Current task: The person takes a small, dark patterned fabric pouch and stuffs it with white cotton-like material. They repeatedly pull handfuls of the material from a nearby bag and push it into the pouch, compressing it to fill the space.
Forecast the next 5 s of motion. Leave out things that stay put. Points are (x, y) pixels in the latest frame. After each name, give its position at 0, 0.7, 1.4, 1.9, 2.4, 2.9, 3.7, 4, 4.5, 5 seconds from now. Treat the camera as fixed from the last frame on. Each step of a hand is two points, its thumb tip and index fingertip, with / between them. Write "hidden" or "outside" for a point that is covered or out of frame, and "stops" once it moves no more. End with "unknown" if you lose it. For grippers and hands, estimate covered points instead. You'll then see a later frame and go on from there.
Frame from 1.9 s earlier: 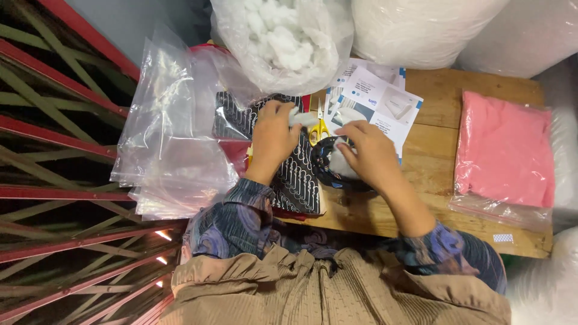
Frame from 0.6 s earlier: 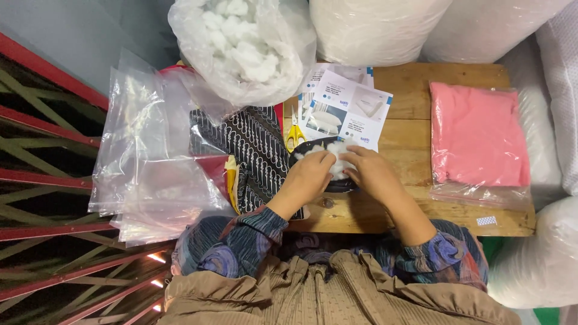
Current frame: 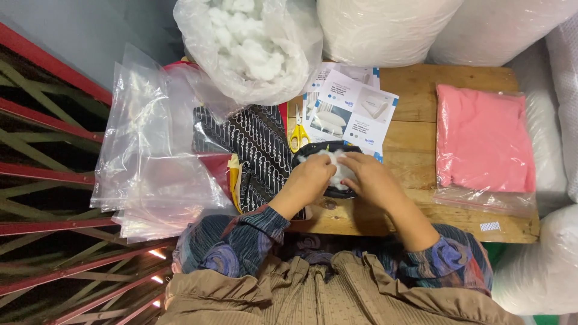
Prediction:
large clump of white stuffing: hidden hidden (257, 55) (275, 47) (327, 159) (328, 157) (348, 156) (339, 154) (342, 159) (349, 155)
left hand: (327, 182)/(327, 176) (312, 146)/(314, 138) (248, 68)/(251, 67) (262, 45)/(268, 38) (328, 164)/(327, 151) (319, 161)/(320, 152) (328, 171)/(332, 142) (330, 171)/(330, 133) (322, 172)/(332, 143) (319, 165)/(334, 157)
right hand: (345, 181)/(339, 161) (343, 170)/(340, 158) (264, 66)/(262, 62) (287, 36)/(283, 32) (334, 164)/(329, 140) (323, 208)/(331, 168) (362, 152)/(368, 132) (328, 174)/(326, 152) (359, 156)/(356, 147) (377, 147)/(377, 137)

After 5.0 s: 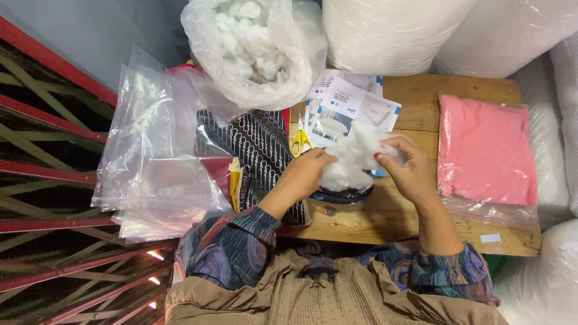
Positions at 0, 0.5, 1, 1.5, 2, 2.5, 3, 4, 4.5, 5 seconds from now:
large clump of white stuffing: (350, 162) (345, 168) (340, 170) (335, 178) (333, 177) (335, 180) hidden hidden hidden hidden
fluffy tuft of white stuffing: (368, 142) (375, 137) (292, 58) (259, 66) stops
left hand: (320, 171)/(336, 163) (317, 175)/(332, 158) (319, 177)/(324, 169) (332, 191)/(336, 175) (320, 187)/(321, 188) (326, 188)/(326, 172) (320, 190)/(324, 186) (331, 180)/(337, 171) (320, 197)/(333, 182) (329, 193)/(340, 167)
right hand: (379, 155)/(379, 145) (380, 147)/(384, 140) (287, 72)/(299, 34) (343, 187)/(336, 173) (344, 187)/(338, 179) (340, 190)/(335, 180) (343, 192)/(336, 189) (329, 195)/(325, 183) (342, 202)/(339, 184) (356, 185)/(347, 173)

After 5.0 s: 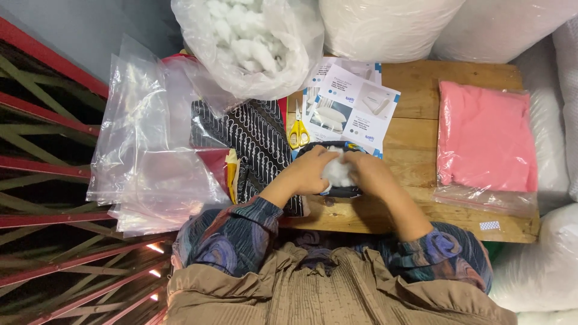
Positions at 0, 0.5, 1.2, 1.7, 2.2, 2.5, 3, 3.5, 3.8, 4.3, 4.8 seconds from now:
left hand: (327, 183)/(338, 156) (317, 184)/(325, 170) (312, 173)/(319, 169) (314, 173)/(318, 171) (330, 195)/(332, 170) (317, 184)/(328, 167) (318, 175)/(322, 173) (319, 171)/(324, 165) (314, 160)/(317, 154) (327, 162)/(328, 161) (310, 158)/(314, 154)
right hand: (354, 174)/(345, 163) (331, 178)/(327, 158) (344, 181)/(342, 176) (341, 185)/(333, 169) (342, 180)/(336, 174) (343, 183)/(341, 165) (345, 186)/(344, 176) (348, 184)/(345, 166) (351, 162)/(348, 158) (329, 168)/(329, 158) (338, 176)/(330, 154)

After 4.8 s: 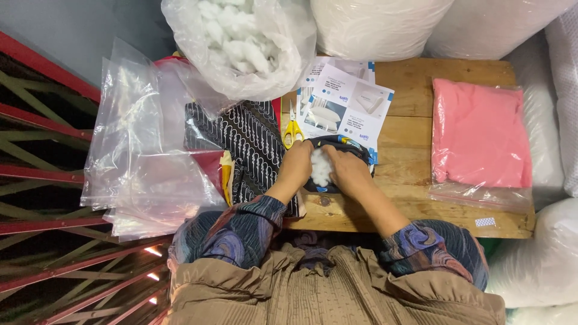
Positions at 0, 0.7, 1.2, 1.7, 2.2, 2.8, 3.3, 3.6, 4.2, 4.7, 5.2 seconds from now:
fluffy tuft of white stuffing: (246, 54) (246, 54) (246, 54) (246, 54) (246, 54) (246, 54) (246, 54) (246, 54) (283, 51) (332, 153) (333, 159)
left hand: (305, 157)/(309, 153) (330, 160)/(326, 158) (310, 166)/(312, 164) (345, 181)/(350, 170) (342, 186)/(343, 175) (318, 183)/(323, 171) (312, 152)/(315, 141) (244, 69)/(245, 56) (238, 49)/(240, 46) (324, 152)/(325, 143) (321, 163)/(318, 155)
right hand: (334, 175)/(326, 153) (330, 174)/(332, 164) (348, 183)/(338, 176) (371, 161)/(369, 158) (366, 153)/(369, 158) (353, 182)/(344, 174) (347, 164)/(344, 155) (280, 87)/(278, 77) (286, 60)/(278, 48) (346, 160)/(347, 138) (353, 168)/(348, 161)

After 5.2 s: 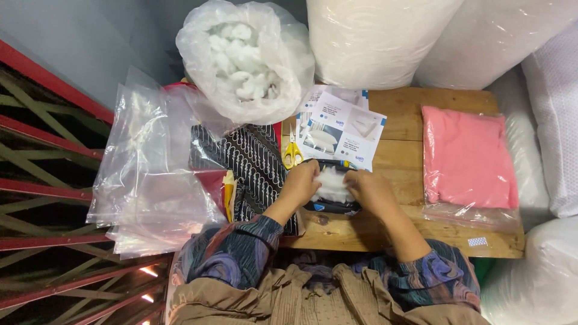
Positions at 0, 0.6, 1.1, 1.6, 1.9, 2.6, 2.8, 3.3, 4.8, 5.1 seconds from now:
small dark patterned fabric pouch: (331, 187) (327, 186) (329, 186) (329, 186) (330, 185) (314, 184) (314, 184) (314, 184) (331, 187) (330, 187)
small tuft of white stuffing: hidden hidden hidden hidden hidden hidden (249, 85) (310, 147) (329, 186) hidden
left hand: (319, 184)/(317, 177) (326, 187)/(330, 188) (314, 186)/(318, 187) (322, 183)/(322, 183) (318, 188)/(319, 185) (242, 94)/(239, 74) (244, 92)/(243, 92) (300, 147)/(303, 136) (329, 195)/(329, 178) (320, 198)/(320, 190)
right hand: (350, 189)/(345, 183) (344, 194)/(341, 186) (343, 184)/(340, 188) (340, 189)/(336, 187) (339, 194)/(337, 186) (251, 93)/(246, 72) (250, 88)/(251, 86) (320, 149)/(316, 131) (334, 196)/(335, 184) (348, 196)/(339, 186)

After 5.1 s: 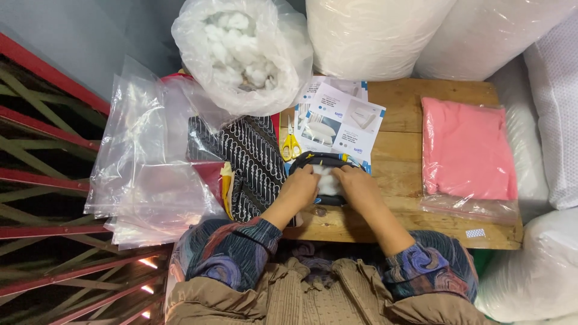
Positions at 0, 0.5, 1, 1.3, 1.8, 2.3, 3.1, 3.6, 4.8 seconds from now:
left hand: (316, 188)/(317, 181) (309, 180)/(314, 176) (302, 178)/(304, 170) (307, 178)/(311, 169) (322, 175)/(323, 167) (309, 185)/(309, 182) (320, 184)/(323, 171) stops
right hand: (345, 187)/(336, 176) (320, 185)/(317, 172) (322, 181)/(322, 178) (319, 185)/(316, 176) (334, 189)/(330, 180) (350, 181)/(346, 185) (334, 189)/(333, 180) (341, 182)/(333, 171) (333, 185)/(331, 179)

